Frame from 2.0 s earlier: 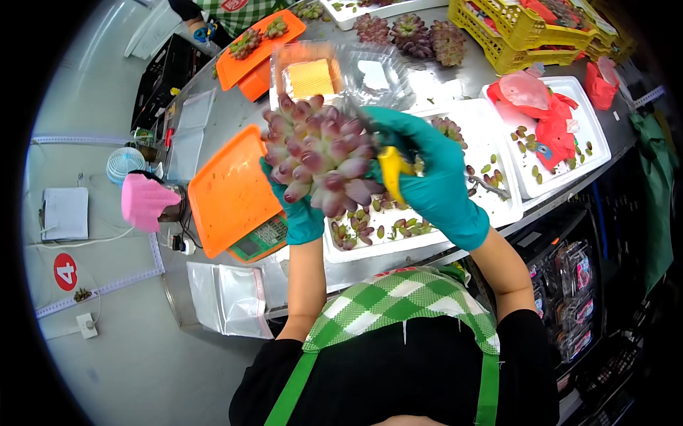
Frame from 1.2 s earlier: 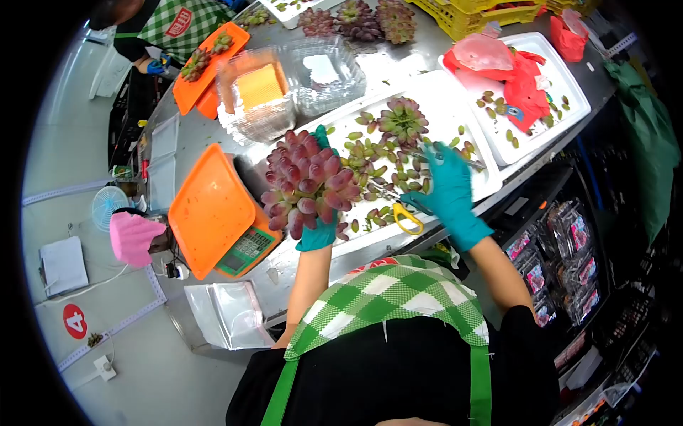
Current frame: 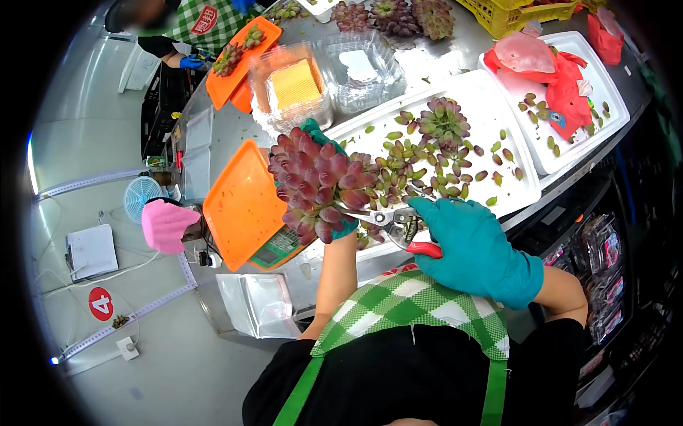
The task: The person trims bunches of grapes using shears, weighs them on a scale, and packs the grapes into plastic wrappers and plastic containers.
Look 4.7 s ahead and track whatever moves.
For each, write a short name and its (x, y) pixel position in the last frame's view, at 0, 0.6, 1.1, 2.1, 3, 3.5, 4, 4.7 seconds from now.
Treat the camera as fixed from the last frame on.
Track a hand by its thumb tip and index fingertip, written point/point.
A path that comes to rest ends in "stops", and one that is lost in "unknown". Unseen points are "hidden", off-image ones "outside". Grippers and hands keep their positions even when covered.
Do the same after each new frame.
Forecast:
purple-green succulent cluster: (320, 183) (323, 185) (329, 181) (315, 181) (324, 173) (366, 147) (354, 209) (363, 217)
red-handled pruning shears: (397, 225) (392, 220) (394, 210) (391, 193) (479, 164) stops
left hand: (314, 162)/(321, 137) (315, 165)/(322, 140) (316, 172)/(323, 147) (312, 178)/(319, 156) (315, 170)/(328, 147) (311, 181)/(348, 159) (377, 197)/(367, 166) (374, 201)/(369, 172)
right hand: (423, 253)/(418, 202) (405, 247)/(405, 199) (406, 235)/(406, 198) (405, 219)/(405, 176) (426, 188)/(442, 132) (389, 164)/(383, 119) (367, 201)/(367, 190) (367, 178)/(366, 171)

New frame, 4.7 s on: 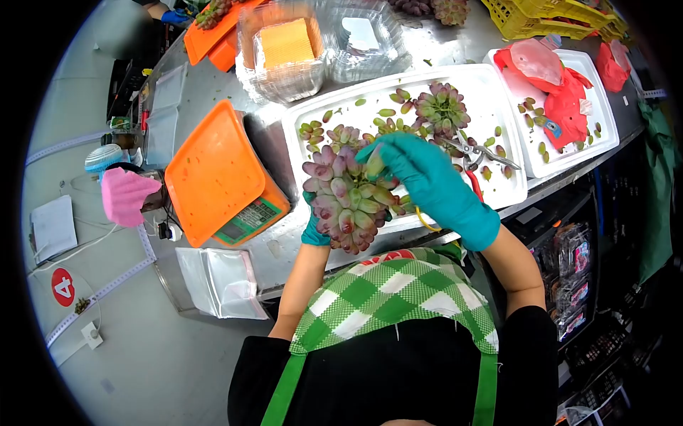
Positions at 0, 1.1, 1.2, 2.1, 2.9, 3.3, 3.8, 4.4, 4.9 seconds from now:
purple-green succulent cluster: (348, 197) (331, 200) (333, 202) (338, 209) (334, 209) (340, 209) (331, 204) stops
yellow and teal handled scissors: (425, 215) (422, 197) (423, 197) (411, 209) (412, 218) (416, 216) (398, 214) (451, 189) (392, 232)
left hand: (361, 181)/(359, 149) (363, 182)/(348, 167) (362, 180)/(348, 167) (306, 178)/(329, 166) (311, 171)/(332, 166) (313, 183)/(332, 178) (326, 186)/(342, 180) (335, 196)/(346, 188) (337, 191)/(343, 184)
right hand: (380, 160)/(375, 151) (425, 217)/(430, 183) (427, 217)/(429, 183) (439, 202)/(403, 173) (422, 237)/(414, 204) (425, 231)/(413, 199) (408, 226)/(389, 190) (454, 193)/(454, 164) (400, 256)/(392, 232)

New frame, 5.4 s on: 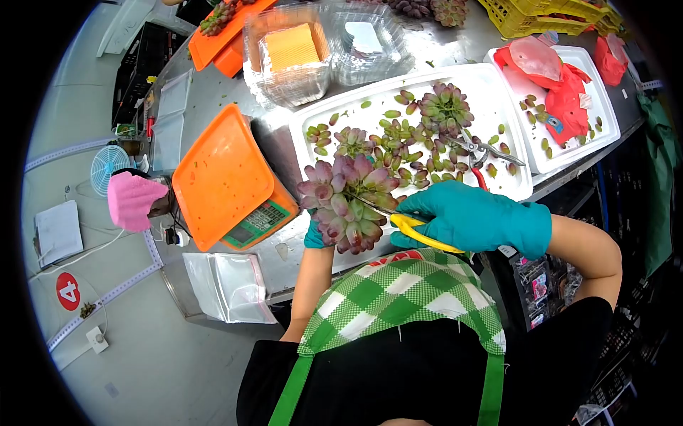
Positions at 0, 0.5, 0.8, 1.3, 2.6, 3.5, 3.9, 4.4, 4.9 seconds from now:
purple-green succulent cluster: (347, 202) (345, 205) (351, 206) (358, 204) (351, 201) (347, 204) (338, 216) (344, 216) (340, 222)
yellow and teal handled scissors: (399, 218) (423, 207) (423, 207) (425, 204) (428, 206) (427, 202) (421, 211) (422, 216) (420, 220)
right hand: (405, 237)/(406, 222) (442, 223)/(435, 191) (449, 219)/(436, 184) (449, 224)/(430, 191) (440, 223)/(427, 189) (447, 215)/(423, 178) (444, 213)/(425, 179) (444, 218)/(442, 200) (445, 221)/(440, 208)

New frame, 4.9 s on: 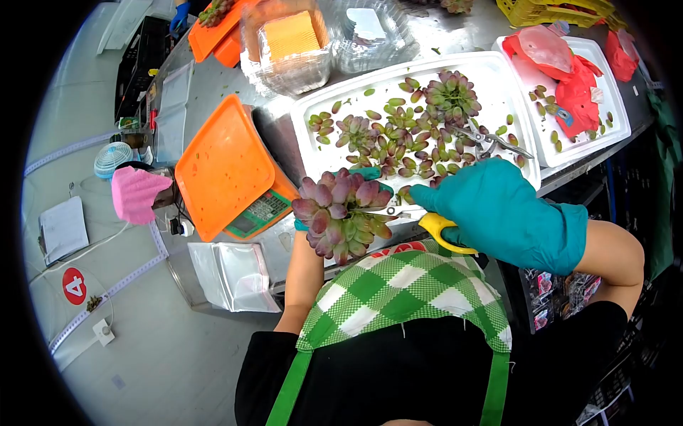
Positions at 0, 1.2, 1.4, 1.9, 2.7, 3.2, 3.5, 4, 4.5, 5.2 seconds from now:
purple-green succulent cluster: (341, 213) (352, 210) (357, 202) (371, 197) (371, 166) (346, 176) (331, 167) (347, 164) (339, 195) (362, 182)
yellow and teal handled scissors: (420, 215) (406, 219) (413, 214) (432, 216) (426, 156) (396, 155) (425, 122) (424, 186) (424, 206) (423, 266)
left hand: (349, 188)/(345, 170) (348, 192)/(349, 168) (345, 191)/(348, 165) (349, 191)/(356, 163) (350, 174)/(354, 141) (309, 168)/(349, 144) (303, 169)/(345, 139) (306, 174)/(334, 144) (298, 207)/(330, 167) (322, 200)/(349, 162)
right hand: (446, 218)/(442, 204) (423, 225)/(431, 204) (434, 215)/(430, 201) (451, 214)/(441, 196) (414, 171)/(409, 144) (390, 160)/(376, 144) (412, 140)/(422, 107) (430, 188)/(437, 170) (365, 219)/(384, 208) (378, 216)/(376, 187)

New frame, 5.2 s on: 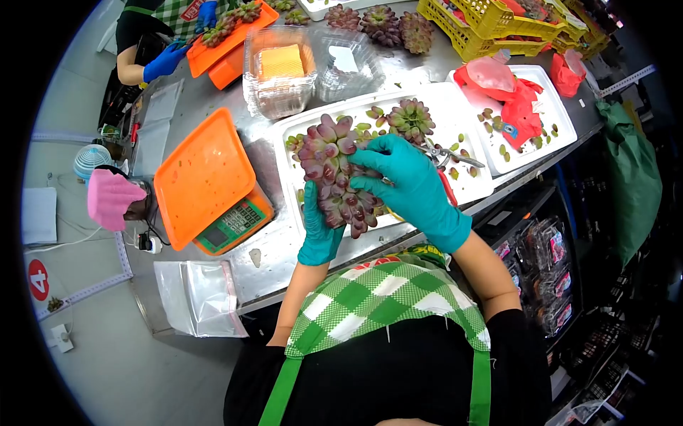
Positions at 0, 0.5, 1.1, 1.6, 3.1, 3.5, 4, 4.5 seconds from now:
purple-green succulent cluster: (339, 173) hidden hidden (327, 181) (357, 176) (314, 188) (337, 197) (337, 194)
yellow and teal handled scissors: (396, 209) (396, 209) (390, 185) (390, 125) (350, 119) (359, 135) (332, 136) (342, 142)
right hand: (357, 184)/(356, 159) (405, 104)/(403, 96) (398, 204)/(397, 178) (382, 164)/(383, 129) (401, 133)/(373, 83) (416, 151)/(376, 120) (396, 131)/(352, 123) (400, 139)/(361, 128)

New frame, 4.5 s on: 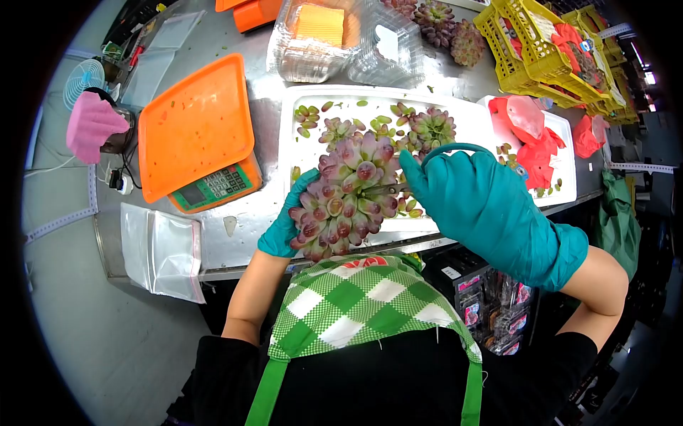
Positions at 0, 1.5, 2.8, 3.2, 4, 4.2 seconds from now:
purple-green succulent cluster: (346, 194) (355, 196) (357, 166) (361, 165) (325, 152) (324, 154)
yellow and teal handled scissors: (418, 183) (439, 205) (426, 197) (372, 203) (412, 208) (406, 208)
left hand: (316, 176)/(343, 167) (324, 173)/(359, 170) (320, 162)/(347, 149) (324, 183)/(336, 160) (288, 167)/(310, 140) (287, 176)/(306, 145)
right hand: (452, 177)/(417, 150) (461, 208)/(446, 179) (398, 202)/(414, 159) (378, 199)/(370, 166) (414, 227)/(419, 188) (410, 223)/(415, 188)

